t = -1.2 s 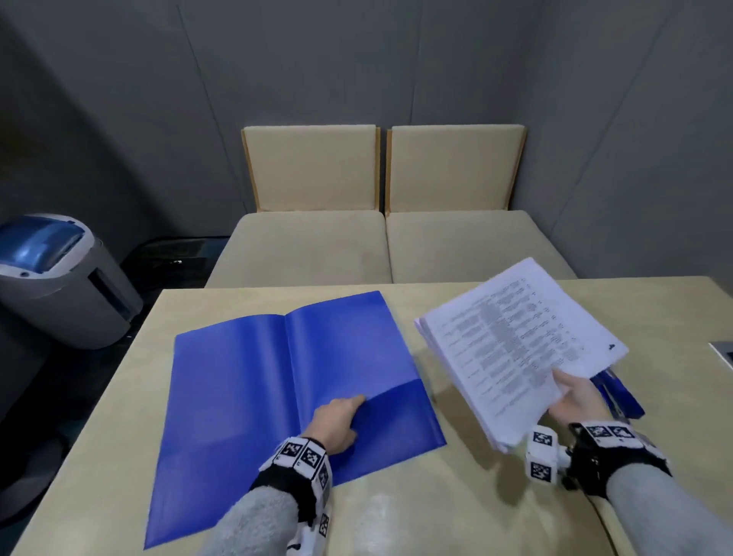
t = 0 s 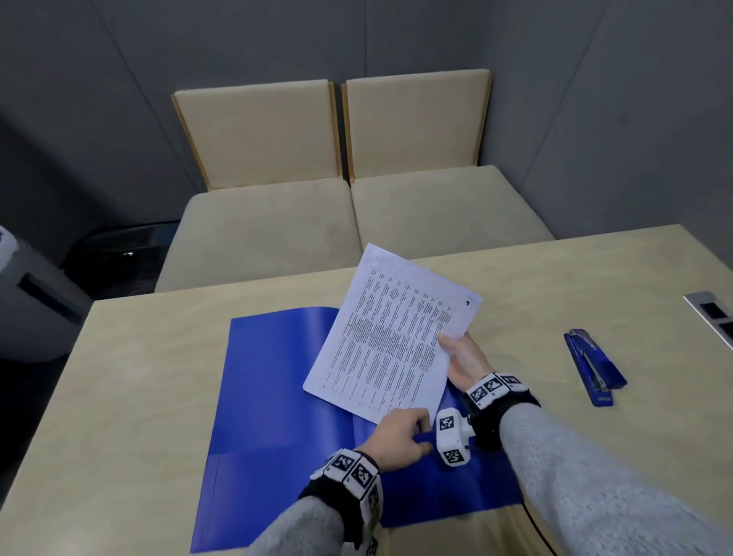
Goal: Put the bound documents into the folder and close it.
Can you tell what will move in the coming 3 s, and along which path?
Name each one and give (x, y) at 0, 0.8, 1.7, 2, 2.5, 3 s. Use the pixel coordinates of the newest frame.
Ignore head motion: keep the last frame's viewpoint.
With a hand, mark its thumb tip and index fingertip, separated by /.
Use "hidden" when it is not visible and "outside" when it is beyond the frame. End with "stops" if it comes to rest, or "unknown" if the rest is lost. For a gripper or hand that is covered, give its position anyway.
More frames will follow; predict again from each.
stapled printed documents: (392, 335) (411, 384) (417, 412) (419, 419) (453, 519) (453, 519)
blue pocket folder: (341, 430) (344, 414) (346, 406) (346, 406) (344, 411) (388, 391)
left hand: (432, 445)/(424, 436) (416, 427)/(412, 427) (354, 396)/(347, 381) (353, 394)/(344, 380) (225, 433)/(209, 449) (372, 386)/(377, 376)
right hand: (435, 338)/(429, 321) (451, 373)/(439, 362) (476, 379)/(475, 386) (469, 381)/(472, 379) (454, 431)/(480, 399) (468, 367)/(460, 375)

